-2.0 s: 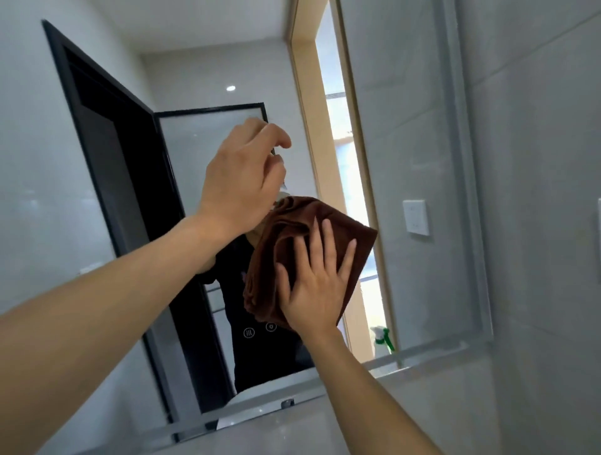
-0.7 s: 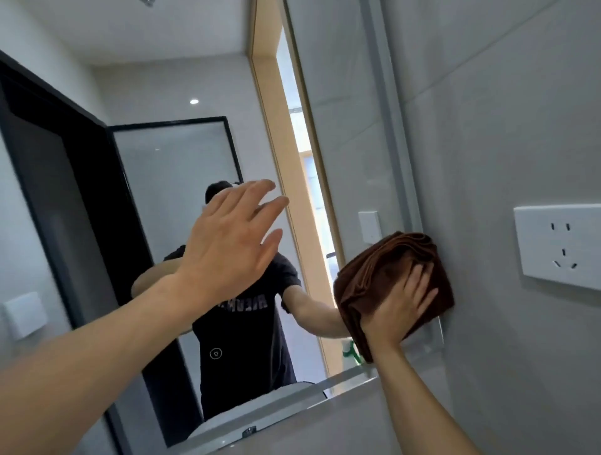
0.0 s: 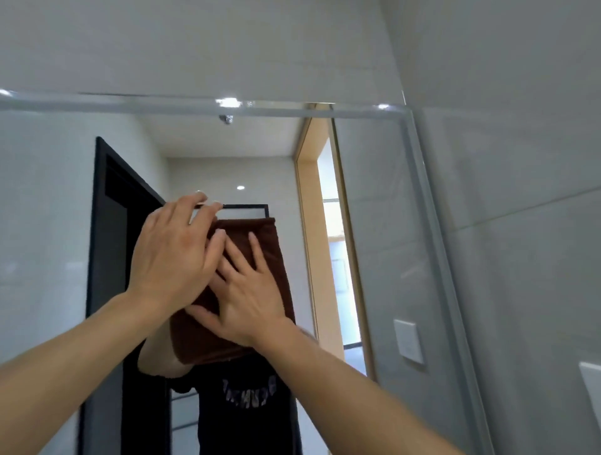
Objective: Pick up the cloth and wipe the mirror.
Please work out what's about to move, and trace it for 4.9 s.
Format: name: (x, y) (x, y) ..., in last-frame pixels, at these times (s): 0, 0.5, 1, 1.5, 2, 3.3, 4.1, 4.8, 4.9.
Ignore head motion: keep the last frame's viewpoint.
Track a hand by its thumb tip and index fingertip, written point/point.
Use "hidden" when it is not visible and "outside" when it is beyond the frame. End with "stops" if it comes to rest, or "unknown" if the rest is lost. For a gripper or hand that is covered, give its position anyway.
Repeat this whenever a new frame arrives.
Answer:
brown cloth: (235, 286) (373, 199) (301, 144) (285, 141) (375, 145) outside outside outside outside
left hand: (218, 230)/(213, 206) (261, 222)/(257, 195) (173, 185)/(170, 162) (243, 181)/(238, 156) (262, 197)/(258, 174) outside outside outside outside
right hand: (192, 302)/(198, 247) (351, 191)/(365, 163) (277, 133)/(294, 108) (259, 141)/(255, 106) (356, 133)/(365, 107) outside outside (111, 420)/(115, 420) (121, 428)/(127, 420)

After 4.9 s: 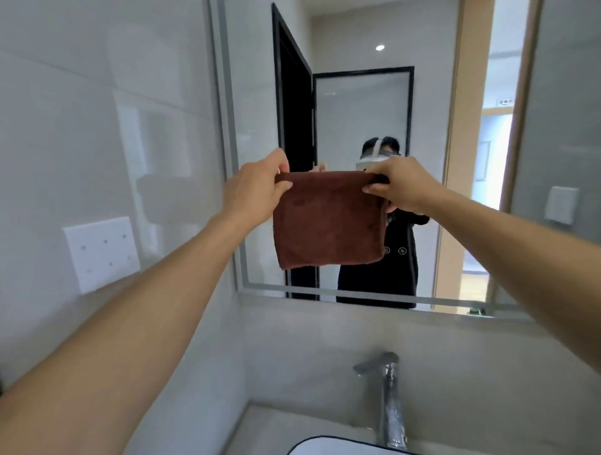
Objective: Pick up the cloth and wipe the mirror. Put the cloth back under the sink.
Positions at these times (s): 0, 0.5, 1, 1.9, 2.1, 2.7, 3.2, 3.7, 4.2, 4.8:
brown cloth: (330, 219) (323, 390) outside outside stops
white spray bottle with green trigger: hidden hidden outside outside outside outside outside outside (517, 324) (347, 290)
left hand: (289, 178)/(284, 172) (287, 338)/(277, 331) outside outside (368, 430)/(369, 434) outside outside outside (462, 294)/(492, 326) (279, 74)/(289, 134)
right hand: (366, 189)/(365, 189) (377, 347)/(379, 348) outside outside outside outside outside outside (482, 340)/(515, 316) (334, 300)/(342, 263)

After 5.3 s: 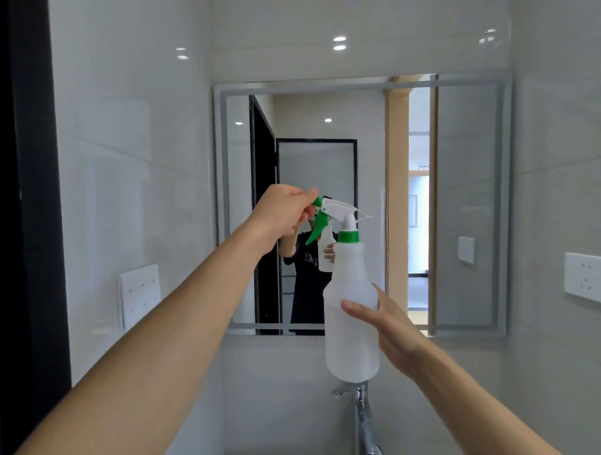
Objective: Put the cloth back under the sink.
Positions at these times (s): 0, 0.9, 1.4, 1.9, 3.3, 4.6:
white spray bottle with green trigger: (351, 300) (360, 296) (362, 303) (370, 300) outside outside
left hand: (315, 189)/(314, 214) (324, 181)/(322, 198) (324, 191)/(327, 185) (332, 274)/(337, 276) outside outside
right hand: (341, 307)/(339, 285) (352, 301)/(344, 281) (354, 307)/(347, 291) (358, 304)/(361, 290) outside outside

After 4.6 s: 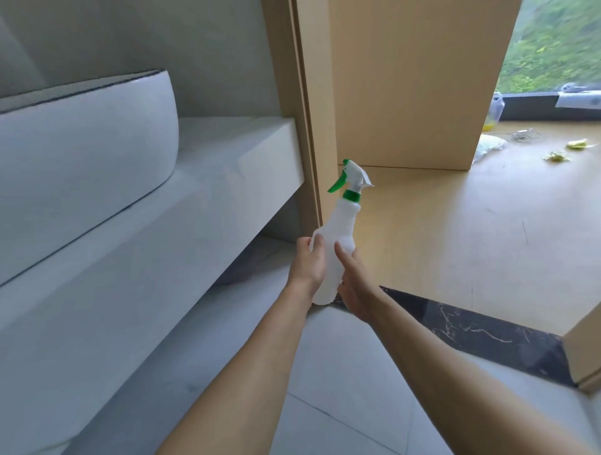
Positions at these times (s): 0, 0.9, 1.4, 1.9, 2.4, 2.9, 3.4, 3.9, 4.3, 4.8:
white spray bottle with green trigger: (336, 239) (229, 299) (224, 304) (219, 293) (204, 312) stops
left hand: (322, 229)/(322, 242) (209, 307)/(221, 307) (204, 316)/(210, 302) (204, 313)/(195, 299) (181, 335)/(187, 316) (174, 339)/(189, 320) (173, 351)/(180, 333) (241, 311)/(242, 293) (317, 218)/(322, 206) outside
right hand: (332, 239)/(331, 239) (237, 290)/(221, 296) (232, 296)/(214, 303) (224, 284)/(209, 291) (217, 286)/(202, 294) (233, 278)/(215, 296) (237, 280)/(217, 295) (282, 270)/(261, 274) (375, 215)/(352, 211) outside

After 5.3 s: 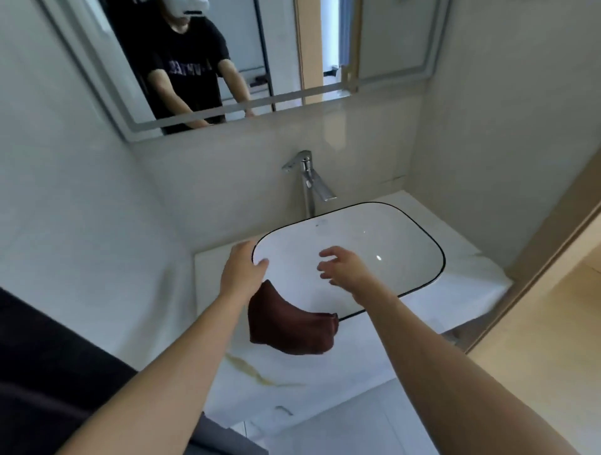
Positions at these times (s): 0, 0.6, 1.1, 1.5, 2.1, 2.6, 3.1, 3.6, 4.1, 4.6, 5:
brown cloth: (289, 325) (284, 320) (341, 268) (485, 292) outside (588, 407) (459, 420) (362, 414) (325, 392) (317, 377) (319, 376)
left hand: (264, 258)/(255, 237) (269, 292)/(260, 296) (361, 237)/(354, 228) (489, 264)/(479, 231) outside/(599, 320) (550, 374)/(547, 370) (439, 401)/(436, 400) (343, 399)/(341, 398) (300, 365)/(298, 364) (301, 358)/(297, 347) (315, 368)/(306, 350)
right hand: (320, 266)/(317, 258) (313, 305)/(301, 287) (378, 248)/(385, 232) (478, 251)/(506, 217) outside outside (503, 426)/(505, 420) (392, 397)/(392, 391) (340, 369)/(346, 353) (329, 365)/(327, 347) (331, 366)/(328, 351)

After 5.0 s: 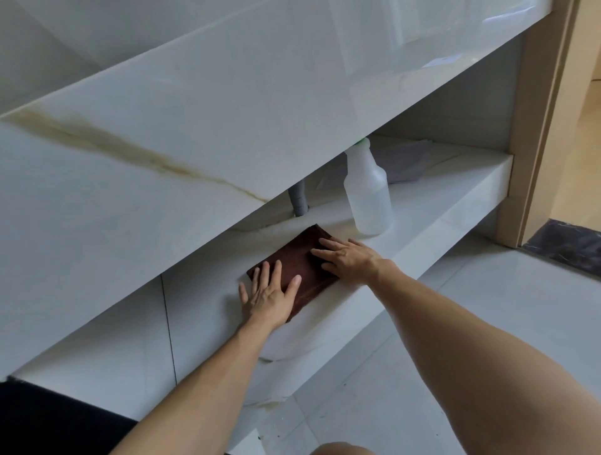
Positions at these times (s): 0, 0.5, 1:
left hand: (296, 276)/(276, 261) (296, 262)/(281, 248) (298, 273)/(281, 259)
right hand: (322, 263)/(312, 246) (307, 253)/(303, 233) (311, 256)/(308, 237)

